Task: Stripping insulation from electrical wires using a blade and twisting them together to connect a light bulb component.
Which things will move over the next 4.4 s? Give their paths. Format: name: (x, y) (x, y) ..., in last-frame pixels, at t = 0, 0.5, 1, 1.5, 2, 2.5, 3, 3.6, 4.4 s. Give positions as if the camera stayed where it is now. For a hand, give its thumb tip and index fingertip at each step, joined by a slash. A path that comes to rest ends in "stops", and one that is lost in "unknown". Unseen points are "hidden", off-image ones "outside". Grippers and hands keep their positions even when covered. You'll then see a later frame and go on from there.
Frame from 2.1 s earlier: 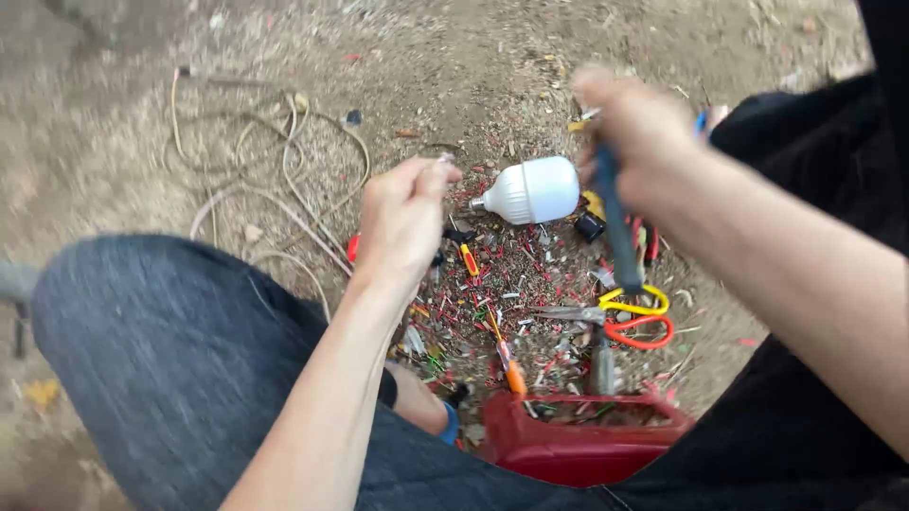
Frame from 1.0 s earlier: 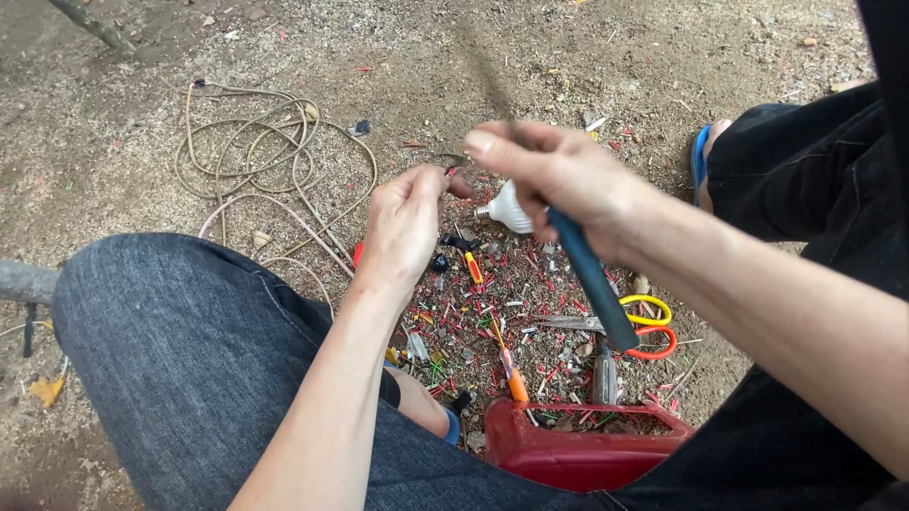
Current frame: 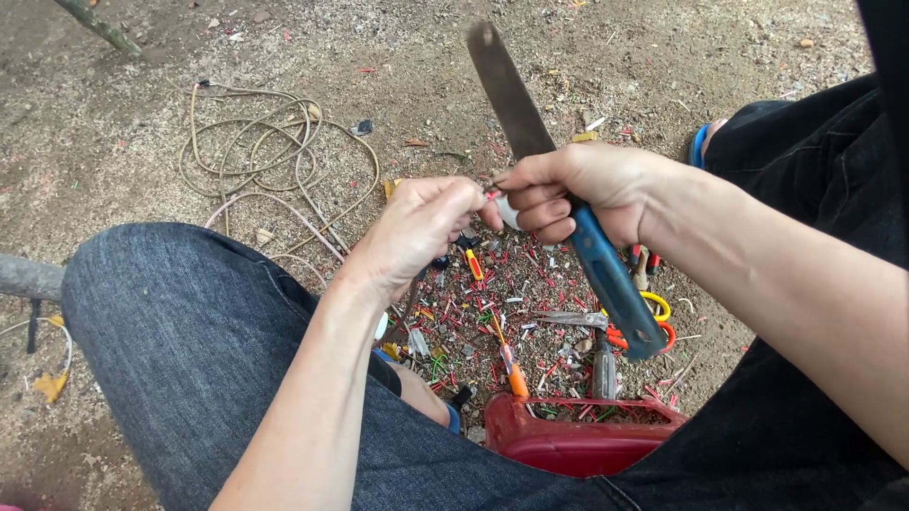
saw-blade knife with blue handle: (571, 199) (575, 209) (514, 251) (515, 247) (512, 250) (510, 255) (507, 251) (507, 251) (547, 223)
pink electrical cable: (486, 197) (437, 192) (423, 192) (425, 213) (428, 216) (428, 215) (429, 216) (439, 221) (435, 201)
left hand: (478, 199)/(500, 218) (448, 176)/(469, 180) (434, 169)/(431, 163) (440, 178)/(436, 178) (436, 180)/(439, 186) (434, 175)/(439, 184) (439, 178)/(441, 187) (449, 182)/(447, 192) (442, 170)/(444, 181)
right hand: (496, 188)/(518, 188) (505, 130)/(504, 173) (446, 202)/(450, 160) (449, 203)/(446, 159) (448, 205)/(449, 167) (442, 201)/(445, 168) (447, 199)/(451, 171) (450, 196)/(456, 178) (490, 144)/(494, 170)

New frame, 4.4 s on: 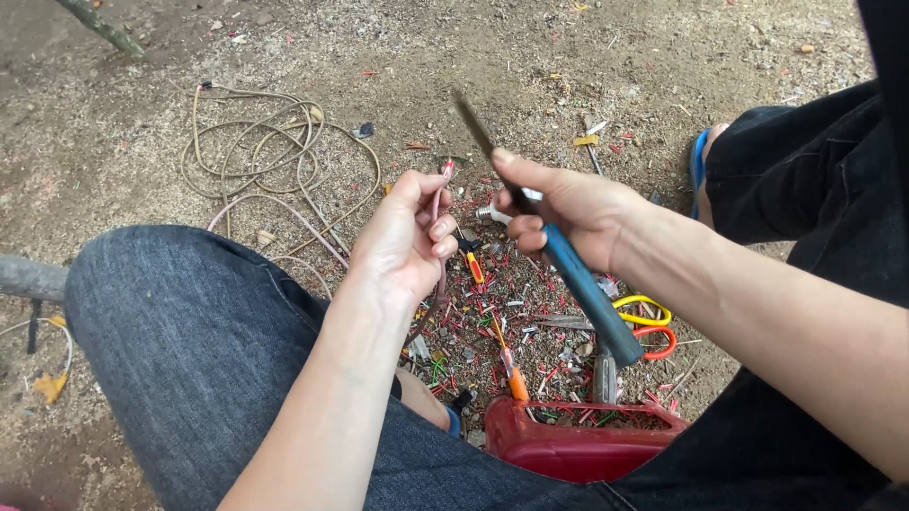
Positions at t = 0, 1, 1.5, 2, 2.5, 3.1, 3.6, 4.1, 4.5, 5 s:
saw-blade knife with blue handle: (547, 230) (537, 233) (530, 244) (514, 244) (518, 242) (519, 240) (527, 252) (535, 251) (534, 251) (541, 246)
pink electrical cable: (436, 207) (439, 213) (459, 230) (469, 232) (471, 233) (471, 234) (476, 238) (484, 243) stops
left hand: (442, 177)/(445, 188) (444, 170)/(459, 178) (465, 171)/(468, 177) (449, 188)/(447, 197) (472, 174)/(460, 187) (454, 187)/(455, 192) (382, 194)/(389, 208) (465, 179)/(464, 198) (466, 198)/(460, 208) (464, 202)/(463, 195)
right hand: (491, 151)/(495, 177) (493, 135)/(455, 182) (464, 197)/(488, 210) (459, 201)/(474, 212) (464, 201)/(480, 213) (462, 199)/(480, 212) (467, 208)/(491, 216) (476, 208)/(500, 215) (476, 214)/(500, 220) (482, 205)/(507, 213)

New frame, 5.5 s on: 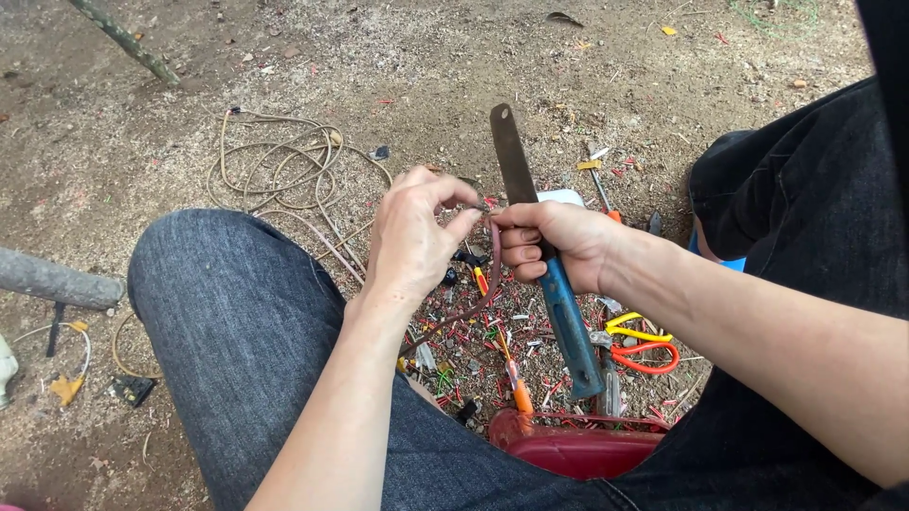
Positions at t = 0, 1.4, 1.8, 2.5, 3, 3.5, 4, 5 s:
saw-blade knife with blue handle: (547, 253) (553, 260) (577, 257) (552, 270) (545, 266) (554, 244) (561, 256) (528, 267)
pink electrical cable: (496, 250) (506, 253) (529, 251) (501, 266) (501, 270) (508, 233) (460, 221) (449, 224)
left hand: (467, 217)/(477, 207) (469, 223)/(471, 217) (455, 214)/(459, 201) (470, 240)/(471, 230) (461, 239)/(466, 237) (508, 209)/(501, 201) (462, 187)/(467, 181) (454, 191)/(452, 190)
right hand: (491, 217)/(515, 223) (494, 227)/(510, 239) (522, 222)/(542, 233) (488, 235)/(514, 245) (483, 241)/(503, 252) (509, 191)/(523, 205) (534, 144)/(494, 202) (469, 209)/(468, 184)

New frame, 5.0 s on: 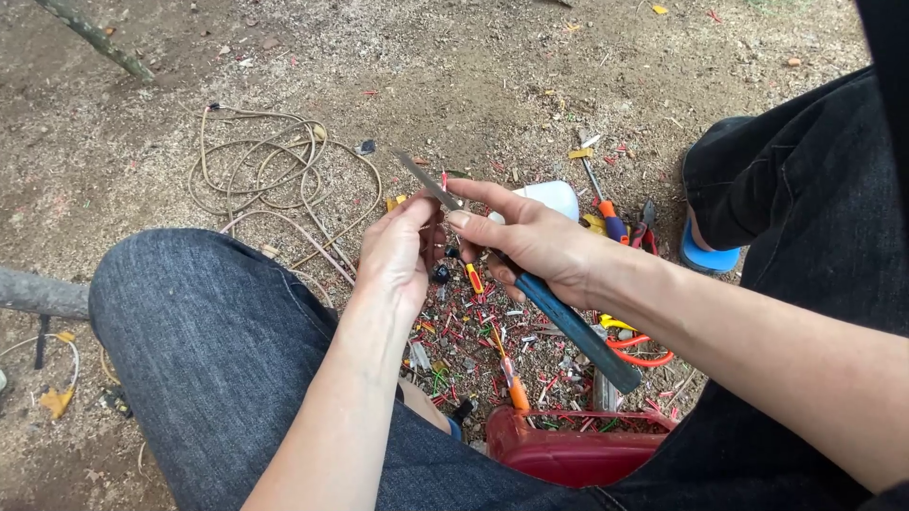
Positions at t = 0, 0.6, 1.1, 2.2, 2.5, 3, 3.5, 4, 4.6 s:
saw-blade knife with blue handle: (516, 273) (515, 274) (513, 273) (613, 209) (526, 258) (519, 270) (519, 271) (519, 268) (563, 244)
pink electrical cable: (433, 227) (433, 239) (432, 239) (442, 209) (435, 221) (429, 228) (432, 234) (438, 239) (433, 230)
left hand: (437, 193)/(435, 192) (444, 206)/(442, 206) (446, 209)/(444, 209) (440, 207)/(443, 206) (438, 202)/(442, 207) (440, 202)/(437, 212) (448, 206)/(448, 218) (452, 213)/(453, 225) (445, 202)/(441, 221)
right hand: (451, 216)/(451, 186) (455, 225)/(456, 187) (454, 224)/(453, 192) (588, 122)/(596, 133) (462, 208)/(469, 173) (453, 230)/(456, 185) (461, 229)/(459, 199) (461, 220)/(460, 201) (521, 174)/(533, 180)

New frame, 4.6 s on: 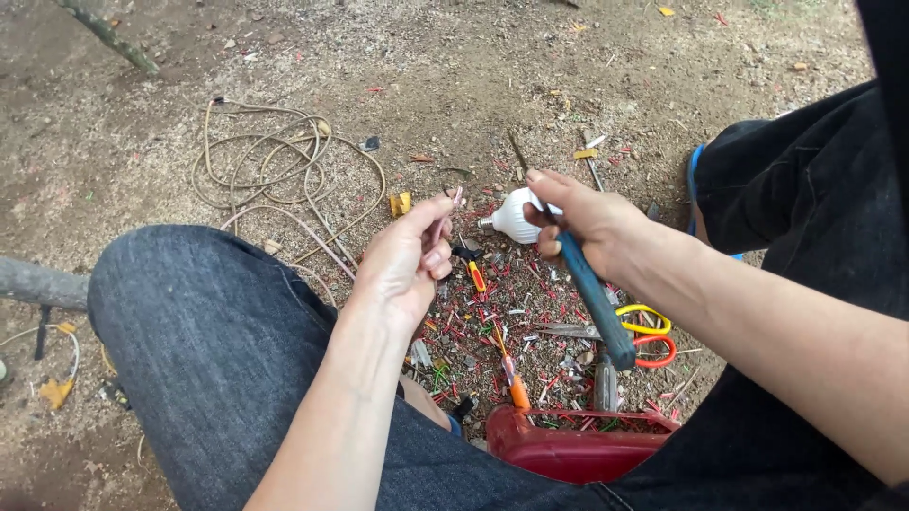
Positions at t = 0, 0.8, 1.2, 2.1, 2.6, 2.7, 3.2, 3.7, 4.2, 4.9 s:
saw-blade knife with blue handle: (567, 244) (534, 256) (543, 244) (523, 266) (520, 268) (520, 266) (515, 271) (514, 268) (517, 271) (523, 260)
pink electrical cable: (439, 227) (440, 221) (452, 185) (430, 215) (431, 212) (431, 212) (435, 215) (441, 219) (450, 212) (433, 202)
left hand: (451, 200)/(447, 218) (445, 196)/(446, 207) (448, 188)/(455, 173) (435, 199)/(446, 194) (425, 205)/(438, 202) (427, 193)/(441, 194) (434, 205)/(442, 205) (442, 204)/(450, 205) (443, 198)/(455, 189) (430, 189)/(437, 180)
right hand: (527, 173)/(538, 180) (483, 180)/(466, 211) (500, 158)/(491, 199) (458, 213)/(452, 181) (455, 216)/(453, 184) (457, 215)/(454, 184) (455, 217)/(470, 173) (459, 212)/(458, 187) (464, 205)/(460, 181) (456, 207)/(463, 178)

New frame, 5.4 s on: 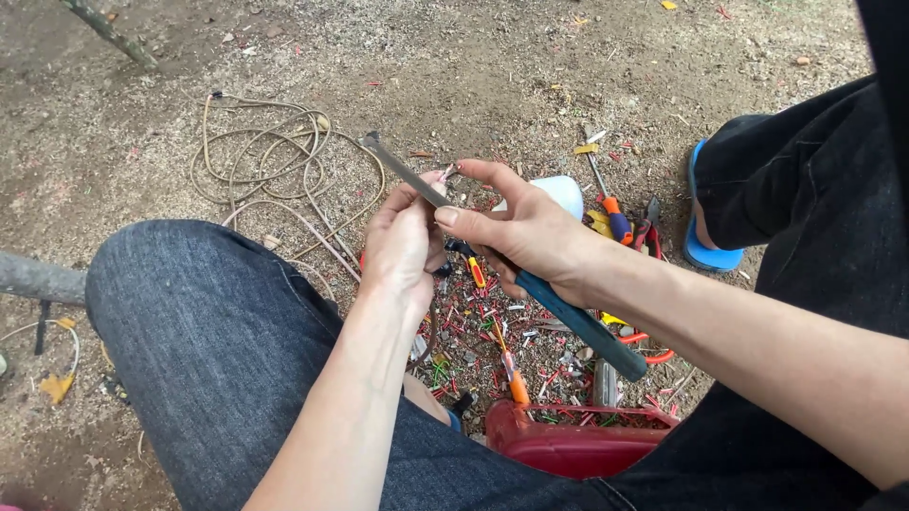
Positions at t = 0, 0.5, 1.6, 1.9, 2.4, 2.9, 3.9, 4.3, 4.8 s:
saw-blade knife with blue handle: (508, 265) (513, 268) (505, 274) (511, 274) (555, 245) (569, 221) (550, 229) (533, 248) (544, 242)
pink electrical cable: (433, 196) (434, 200) (437, 207) (439, 209) (443, 198) (437, 195) (475, 197) (478, 204) (453, 189)
left hand: (436, 188)/(441, 177) (427, 197)/(439, 190) (431, 207)/(446, 200) (436, 208)/(454, 202) (435, 200)/(442, 195) (436, 193)/(442, 179) (473, 202)/(482, 186) (465, 200)/(473, 189) (455, 191)/(456, 181)
right hand: (442, 214)/(457, 174) (449, 214)/(455, 183) (446, 206)/(449, 190) (453, 210)/(452, 195) (495, 151)/(494, 166) (518, 141)/(519, 155) (487, 178)/(514, 188) (480, 201)/(501, 204) (488, 189)/(502, 197)

